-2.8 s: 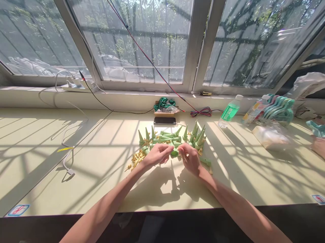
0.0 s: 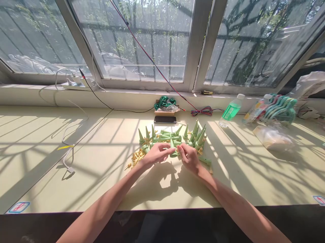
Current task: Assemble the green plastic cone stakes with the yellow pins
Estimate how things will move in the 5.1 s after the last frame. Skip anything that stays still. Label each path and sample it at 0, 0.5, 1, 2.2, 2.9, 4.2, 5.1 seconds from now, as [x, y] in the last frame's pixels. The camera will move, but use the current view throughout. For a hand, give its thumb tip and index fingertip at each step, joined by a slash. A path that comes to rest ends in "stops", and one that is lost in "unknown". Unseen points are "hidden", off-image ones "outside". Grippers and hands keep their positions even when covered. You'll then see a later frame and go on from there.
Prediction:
green plastic cone stake: [173, 146] [176, 143] [175, 150] [174, 147] [173, 144] [177, 157] [172, 145]
left hand: [176, 150]/[172, 155] [174, 145]/[172, 149] [175, 144]/[172, 162] [173, 142]/[175, 164] [178, 154]/[177, 150] [177, 149]/[172, 156] [175, 151]/[173, 144]

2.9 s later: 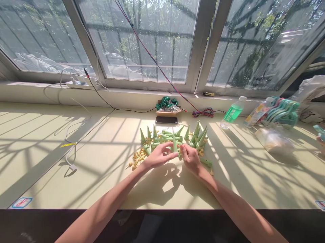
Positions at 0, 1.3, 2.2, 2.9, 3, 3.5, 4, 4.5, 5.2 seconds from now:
green plastic cone stake: [175, 144] [178, 158] [173, 146] [173, 147] [173, 148] [174, 144] [178, 145] [178, 154] [175, 147]
left hand: [179, 154]/[178, 150] [178, 150]/[173, 156] [176, 151]/[174, 144] [172, 139]/[176, 159] [173, 140]/[176, 159] [178, 150]/[179, 150] [175, 145]/[174, 147] [176, 146]/[173, 158] [177, 152]/[176, 147]
right hand: [181, 145]/[185, 155] [182, 145]/[185, 155] [179, 146]/[181, 154] [179, 148]/[178, 154] [179, 148]/[179, 154] [181, 146]/[184, 155] [184, 144]/[184, 152] [180, 147]/[181, 155] [181, 146]/[184, 155]

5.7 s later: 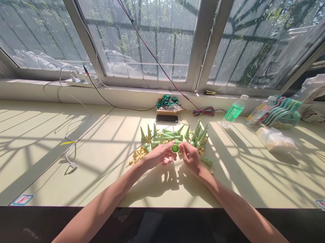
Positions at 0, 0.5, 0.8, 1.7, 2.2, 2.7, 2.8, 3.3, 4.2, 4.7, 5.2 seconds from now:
green plastic cone stake: [175, 148] [175, 144] [176, 146] [178, 156] [177, 147] [176, 152] [176, 152] [178, 148] [179, 156] [178, 145] [177, 150]
left hand: [175, 141]/[175, 156] [179, 152]/[174, 152] [177, 152]/[176, 152] [178, 148]/[172, 154] [178, 151]/[178, 147] [177, 146]/[175, 154] [177, 148]/[174, 154] [179, 153]/[178, 152] [180, 152]/[174, 153] [179, 149]/[176, 146] [177, 145]/[177, 154]

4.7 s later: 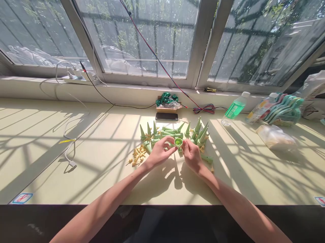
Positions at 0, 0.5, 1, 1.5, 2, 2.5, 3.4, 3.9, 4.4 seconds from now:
green plastic cone stake: [178, 142] [177, 148] [176, 143] [179, 146] [179, 150] [178, 145] stops
left hand: [179, 147]/[176, 144] [177, 143]/[177, 152] [179, 151]/[181, 148] [176, 149]/[182, 144] [179, 144]/[176, 156] [178, 151]/[176, 151] [174, 137]/[173, 149] [177, 145]/[173, 150] [176, 148]/[178, 146]

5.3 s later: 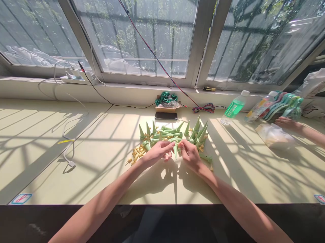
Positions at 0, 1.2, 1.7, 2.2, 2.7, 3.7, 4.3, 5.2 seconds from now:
green plastic cone stake: [176, 151] [175, 142] [175, 148] [174, 142] [176, 145] [175, 154] [175, 151] [174, 149]
left hand: [176, 145]/[172, 151] [174, 138]/[175, 149] [176, 144]/[174, 150] [179, 151]/[176, 151] [176, 149]/[178, 147] [177, 146]/[170, 151] [178, 148]/[169, 152] [177, 144]/[174, 140]

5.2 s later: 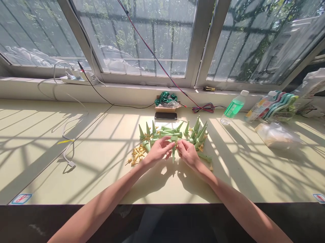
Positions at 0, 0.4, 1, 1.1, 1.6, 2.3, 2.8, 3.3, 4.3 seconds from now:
left hand: [176, 144]/[174, 140] [176, 143]/[175, 138] [176, 143]/[175, 140] [176, 144]/[176, 141] [175, 143]/[174, 139] [176, 141]/[176, 136] [176, 147]/[179, 145] [173, 152]/[169, 156] [171, 152]/[167, 155]
right hand: [178, 141]/[179, 150] [177, 142]/[179, 152] [176, 143]/[179, 154] [176, 144]/[178, 154] [176, 144]/[178, 154] [179, 140]/[181, 152] [177, 141]/[180, 152] [184, 137]/[183, 149] [182, 138]/[183, 149]

